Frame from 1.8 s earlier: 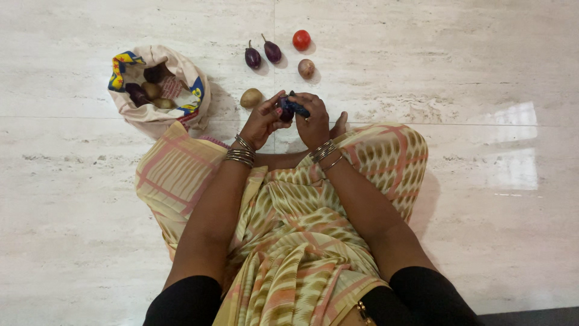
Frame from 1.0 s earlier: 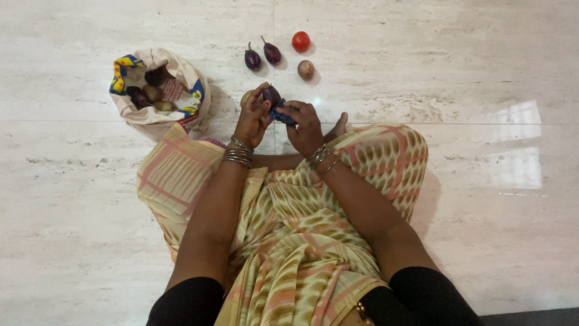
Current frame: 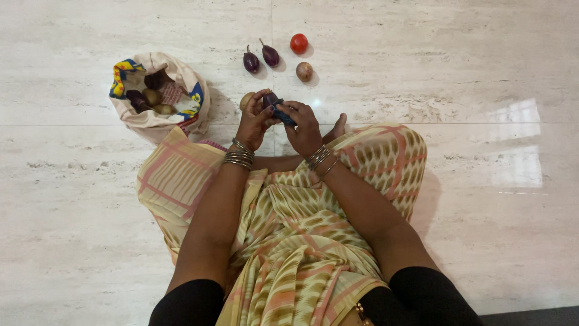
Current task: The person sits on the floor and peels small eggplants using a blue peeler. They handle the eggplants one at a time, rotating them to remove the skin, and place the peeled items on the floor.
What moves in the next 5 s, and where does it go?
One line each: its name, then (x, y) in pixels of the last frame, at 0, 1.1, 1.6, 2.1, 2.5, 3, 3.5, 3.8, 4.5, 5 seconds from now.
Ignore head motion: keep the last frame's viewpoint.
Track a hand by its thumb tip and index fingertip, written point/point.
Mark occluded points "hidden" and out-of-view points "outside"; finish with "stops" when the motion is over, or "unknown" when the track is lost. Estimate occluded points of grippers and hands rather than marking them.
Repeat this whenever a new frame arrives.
small purple eggplant: (271, 101) (269, 102) (275, 104) (276, 114) (268, 100) (284, 119) (267, 102) (275, 106) (268, 100) (283, 116)
left hand: (273, 108)/(269, 91) (269, 108)/(266, 94) (270, 110)/(273, 95) (274, 114)/(273, 97) (268, 107)/(264, 91) (280, 119)/(283, 105) (266, 106)/(266, 93) (273, 112)/(275, 99) (265, 106)/(264, 88) (275, 112)/(281, 98)

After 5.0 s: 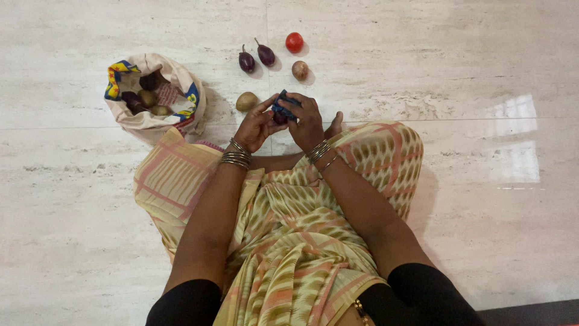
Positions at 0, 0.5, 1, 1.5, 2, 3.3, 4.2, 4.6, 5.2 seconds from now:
small purple eggplant: (280, 115) (269, 101) (274, 102) (272, 100) (271, 98) (276, 106) (269, 101) (283, 118) (267, 102)
left hand: (272, 111)/(278, 97) (266, 107)/(266, 90) (270, 111)/(271, 91) (271, 108)/(269, 88) (269, 105)/(267, 86) (273, 111)/(275, 95) (268, 106)/(266, 87) (282, 122)/(283, 100) (269, 110)/(263, 90)
right hand: (292, 119)/(281, 100) (283, 121)/(271, 106) (288, 119)/(277, 105) (287, 118)/(275, 103) (288, 118)/(275, 106) (291, 117)/(280, 104) (287, 119)/(277, 104) (293, 116)/(284, 100) (284, 124)/(274, 107)

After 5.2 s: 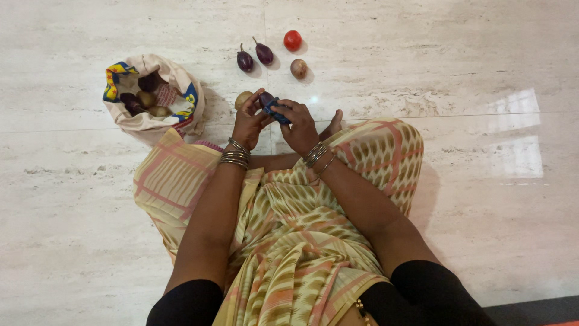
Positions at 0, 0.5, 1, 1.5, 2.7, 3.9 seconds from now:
small purple eggplant: (267, 101) (278, 109) (272, 104) (269, 98) (271, 103) (273, 103)

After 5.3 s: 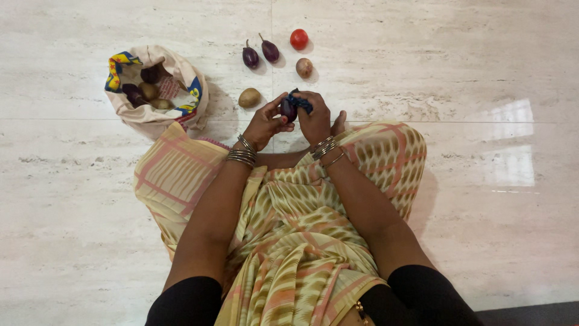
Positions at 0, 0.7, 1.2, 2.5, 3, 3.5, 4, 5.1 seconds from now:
small purple eggplant: (288, 110) (276, 96) (280, 102) (271, 94) (288, 110) (272, 95) (284, 104) (282, 100)
blue cloth: (301, 102) (291, 109) (292, 106) (285, 109) (298, 101) (287, 108) (300, 103) (297, 102)
left hand: (288, 118)/(286, 94) (278, 106)/(273, 85) (282, 111)/(277, 90) (270, 101)/(268, 83) (285, 115)/(286, 93) (275, 106)/(269, 83) (282, 114)/(282, 90) (281, 110)/(280, 88)
right hand: (301, 107)/(298, 94) (294, 114)/(287, 101) (296, 113)/(289, 98) (287, 116)/(283, 103) (299, 106)/(297, 93) (288, 114)/(284, 102) (301, 107)/(296, 95) (298, 106)/(297, 93)

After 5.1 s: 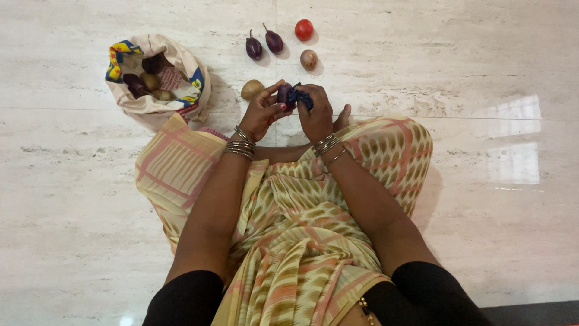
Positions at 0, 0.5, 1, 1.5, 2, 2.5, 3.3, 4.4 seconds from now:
small purple eggplant: (285, 95) (281, 89) (278, 88) (282, 93) (270, 86) (284, 99) (277, 93) (276, 92)
blue cloth: (300, 97) (296, 102) (295, 103) (297, 99) (286, 107) (306, 93) (286, 96) (290, 96)
left hand: (284, 106)/(283, 83) (281, 99)/(276, 75) (280, 100)/(274, 76) (282, 104)/(280, 80) (272, 95)/(264, 72) (282, 106)/(283, 83) (276, 100)/(275, 79) (276, 99)/(275, 80)
right hand: (301, 101)/(300, 88) (295, 105)/(292, 92) (295, 107)/(291, 93) (297, 103)/(295, 90) (288, 113)/(283, 99) (301, 93)/(304, 85) (291, 99)/(290, 88) (292, 103)/(298, 82)

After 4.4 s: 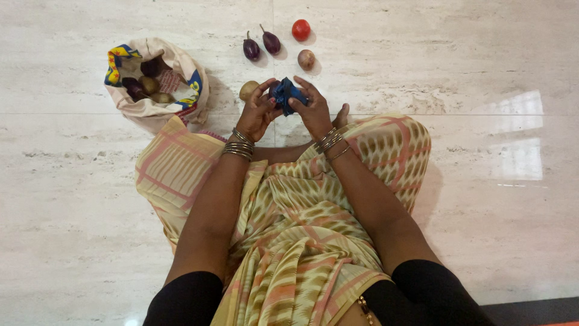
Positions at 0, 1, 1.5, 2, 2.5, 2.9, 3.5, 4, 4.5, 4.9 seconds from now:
small purple eggplant: (275, 91) (274, 91) (283, 98) (270, 88) (282, 100) (272, 89) (278, 97) (273, 93) (274, 92) (282, 102)
blue cloth: (289, 95) (285, 94) (301, 97) (284, 97) (298, 97) (290, 101) (297, 102) (293, 104) (294, 102) (300, 97)
left hand: (275, 99)/(274, 80) (275, 100)/(270, 81) (282, 105)/(279, 83) (270, 96)/(264, 76) (283, 109)/(281, 85) (272, 97)/(266, 76) (278, 104)/(277, 83) (272, 98)/(269, 80) (271, 95)/(272, 76) (278, 104)/(282, 87)
right hand: (291, 102)/(296, 81) (280, 107)/(279, 93) (294, 97)/(293, 87) (282, 110)/(277, 98) (292, 98)/(289, 87) (285, 106)/(281, 95) (291, 101)/(288, 90) (284, 105)/(282, 94) (288, 101)/(286, 90) (292, 95)/(290, 86)

